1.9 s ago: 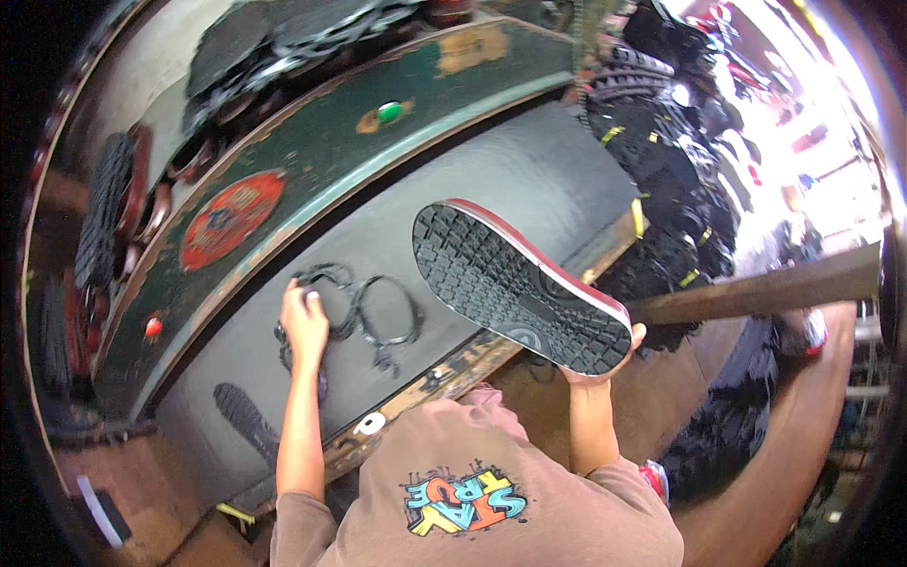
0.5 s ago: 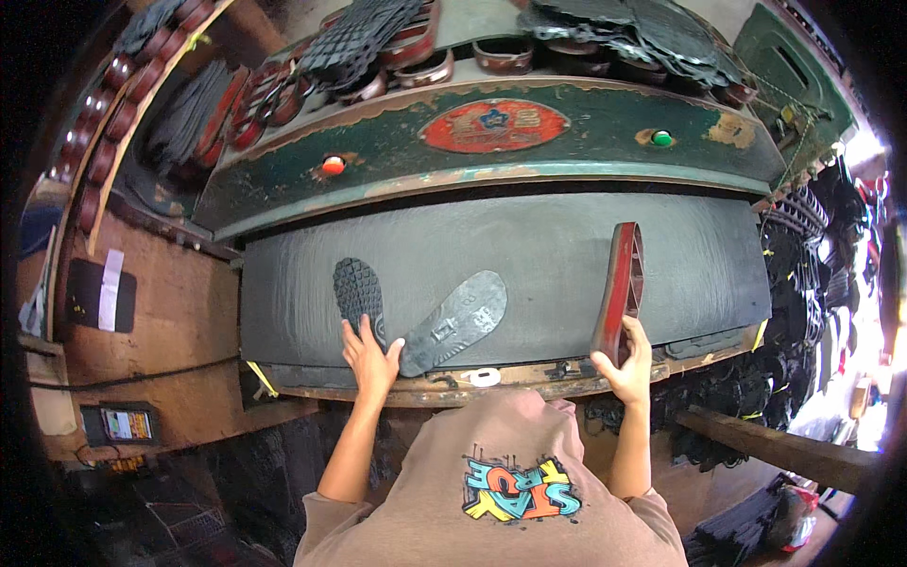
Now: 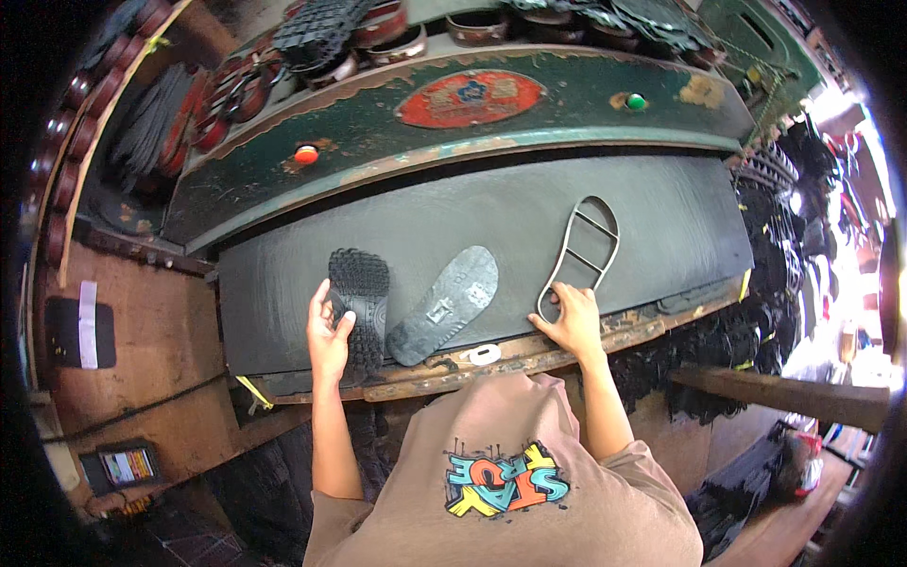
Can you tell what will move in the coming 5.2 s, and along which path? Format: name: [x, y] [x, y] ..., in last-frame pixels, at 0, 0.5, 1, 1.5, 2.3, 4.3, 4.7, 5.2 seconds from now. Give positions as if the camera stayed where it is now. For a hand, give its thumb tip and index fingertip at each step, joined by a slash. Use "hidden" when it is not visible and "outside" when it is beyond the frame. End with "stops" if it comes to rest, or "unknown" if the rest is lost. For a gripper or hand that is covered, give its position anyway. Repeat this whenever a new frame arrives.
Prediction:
sole-shaped metal cutting die: [581, 259] [586, 252] [590, 252] [604, 248] [619, 257] [595, 270] stops
black rubber sole: [445, 305] [416, 277] [350, 212] outside hidden hidden hidden hidden
black rubber sole: [359, 312] [457, 296] [340, 212] outside [317, 17] stops
black rubber sole blank: hidden hidden outside outside outside [428, 286] [420, 272] [455, 281]
left hand: [355, 316]/[330, 283] [449, 358]/[431, 300] [358, 270]/[296, 169] outside outside [499, 349]/[477, 304] [417, 338]/[420, 299] [445, 338]/[424, 315]
right hand: [535, 317]/[552, 289] [537, 310]/[556, 282] [541, 314]/[560, 289] [554, 311]/[573, 287] [591, 332]/[600, 299] [579, 325]/[588, 285] [579, 313]/[595, 262] [578, 308]/[588, 257]

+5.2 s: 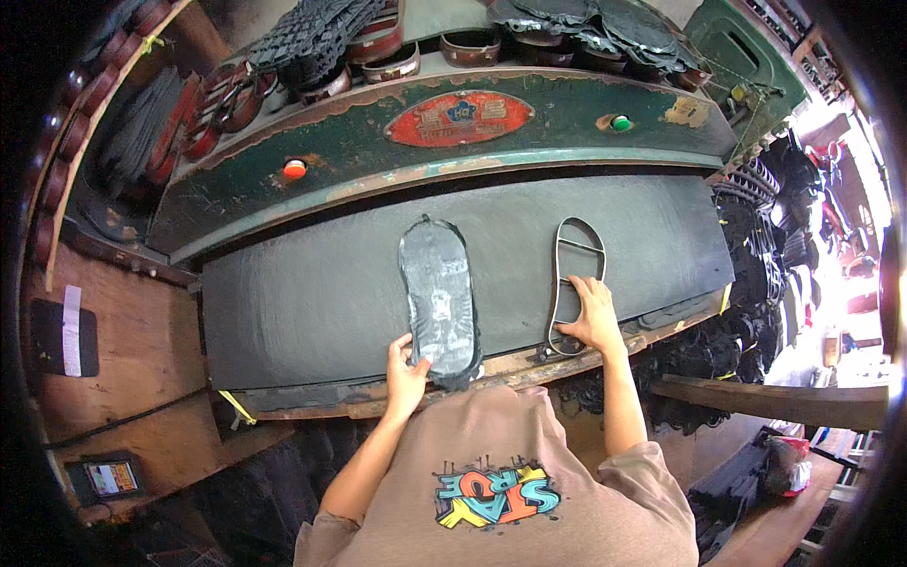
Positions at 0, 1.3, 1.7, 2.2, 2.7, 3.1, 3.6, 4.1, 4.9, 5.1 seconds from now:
sole-shaped metal cutting die: [575, 283] [444, 282] stops
left hand: [430, 357]/[408, 334] [440, 359]/[426, 311] stops
right hand: [561, 326]/[572, 277] [492, 337]/[481, 289] [481, 353]/[481, 299] stops

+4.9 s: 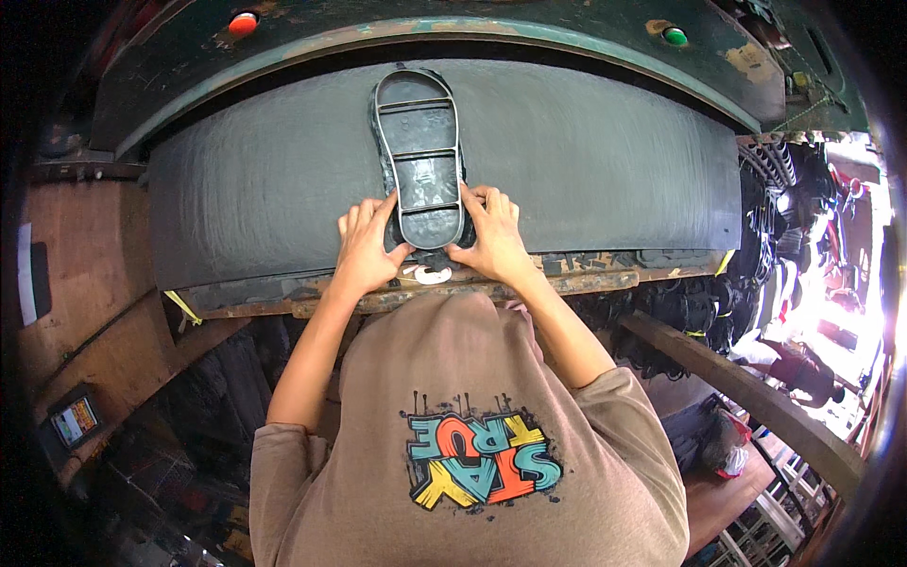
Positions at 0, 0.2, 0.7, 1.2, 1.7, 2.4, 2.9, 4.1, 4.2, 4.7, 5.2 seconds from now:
sole-shaped metal cutting die: [421, 159] [420, 157] [422, 161] [426, 160] [423, 165] [428, 137] [427, 136] [441, 46] stops
left hand: [407, 249]/[395, 192] [408, 250]/[395, 191] [405, 244]/[395, 192] [402, 247]/[395, 194] [400, 257]/[396, 213] [410, 212]/[406, 163] [411, 206]/[402, 146] unknown
right hand: [451, 249]/[461, 183] [452, 251]/[463, 184] [462, 239]/[461, 183] [462, 249]/[463, 181] [463, 254]/[462, 183] [464, 210]/[471, 133] [467, 203]/[472, 130] outside outside outside/[724, 11] outside

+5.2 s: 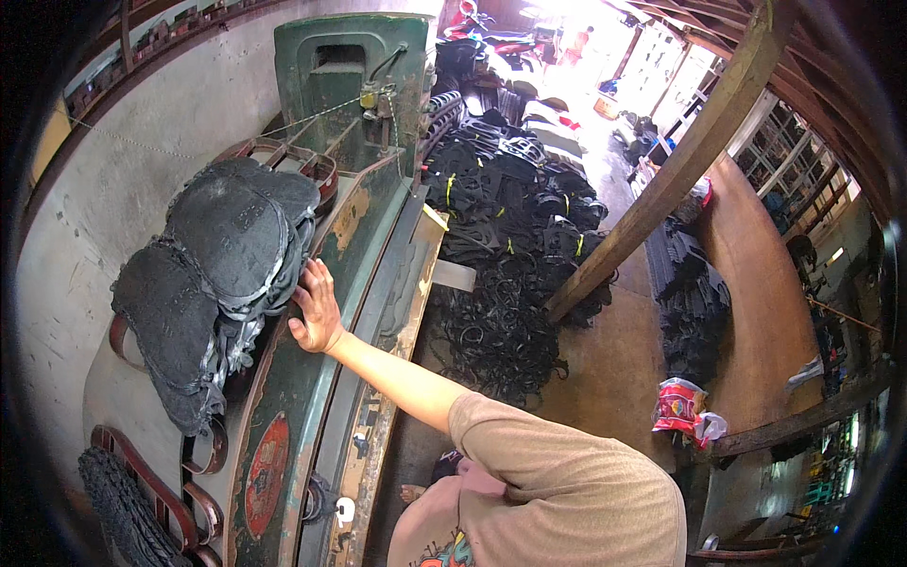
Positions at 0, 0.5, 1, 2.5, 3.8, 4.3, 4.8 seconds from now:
sole-shaped metal cutting die: [312, 500] [312, 500] [312, 500] [312, 500] [559, 349] [563, 356] [492, 355]
black rubber sole blank: [320, 500] [320, 500] [320, 500] [320, 500] [559, 347] [547, 370] [359, 565]
grey sliding cutting board: [332, 461] [332, 461] [332, 461] [374, 501] [386, 451] stops
left hand: outside outside outside outside [515, 376]/[499, 362] [581, 424]/[550, 393] outside
right hand: [287, 321]/[289, 284] [309, 335]/[307, 301] [390, 492]/[364, 469] [433, 549]/[403, 537] [640, 341]/[620, 338] [633, 395]/[591, 372] [550, 415]/[529, 386]

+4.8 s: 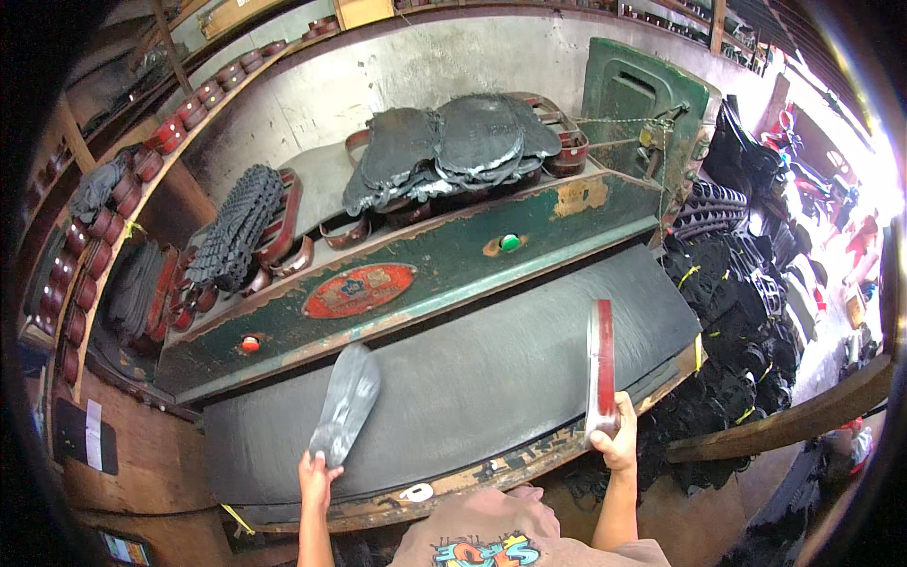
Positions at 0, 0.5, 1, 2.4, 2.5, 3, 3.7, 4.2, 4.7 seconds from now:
sole-shaped metal cutting die: [601, 369] [587, 376] [581, 370] [580, 371] [581, 369] [581, 372] [590, 376] [588, 385] [459, 408]
black rubber sole blank: [346, 404] [339, 423] stops
black rubber sole blank: [479, 132] [479, 132] [500, 122] [487, 135] [489, 131] [454, 73] [415, 427] [410, 424] [404, 419]
left hand: [321, 449]/[324, 444] [399, 301]/[382, 268] [511, 164]/[490, 157] [483, 183]/[474, 146] [482, 175]/[472, 147] [384, 35]/[385, 33] [373, 402]/[363, 384] [395, 437]/[385, 420] [386, 435]/[379, 419]
right hand: [588, 434]/[600, 404] [546, 430]/[566, 410] [550, 424]/[570, 405] [546, 431]/[568, 412] [548, 428]/[570, 409] [547, 427]/[568, 411] [544, 431]/[563, 402] [551, 425]/[563, 373] [446, 451]/[416, 408]

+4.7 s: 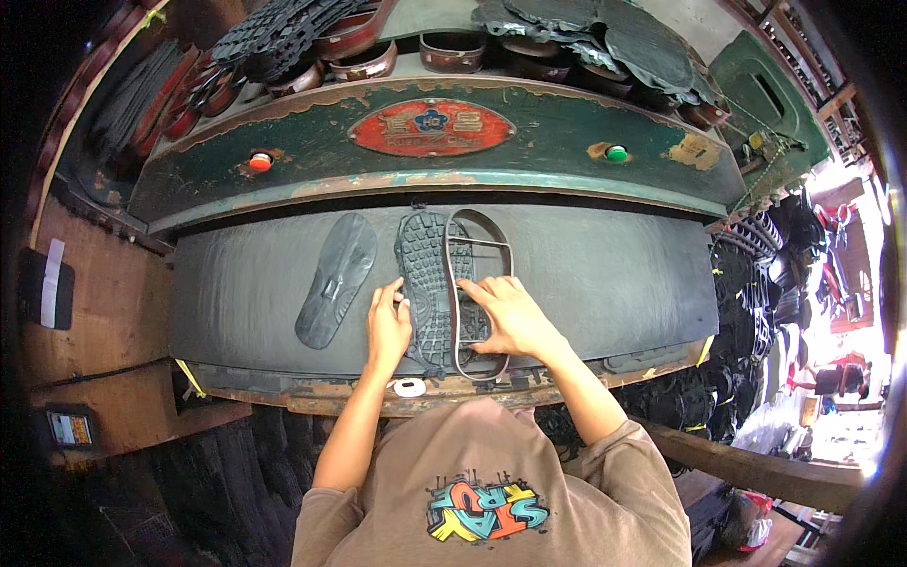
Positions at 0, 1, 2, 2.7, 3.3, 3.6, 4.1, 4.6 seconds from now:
sole-shaped metal cutting die: [479, 293] [439, 282] [439, 286] [438, 284] [440, 282] [440, 286] [441, 271] [453, 158]
left hand: [402, 304]/[399, 282] [422, 350]/[420, 299] [418, 351]/[418, 301] [414, 351]/[417, 302] [416, 348]/[420, 297] [416, 352]/[418, 300] [418, 331]/[421, 280] [217, 164]/[208, 151]
right hand: [478, 345]/[463, 282] [476, 339]/[473, 275] [477, 352]/[471, 281] [474, 351]/[466, 284] [476, 349]/[470, 280] [475, 354]/[470, 281] [476, 334]/[472, 264] [604, 133]/[633, 114]

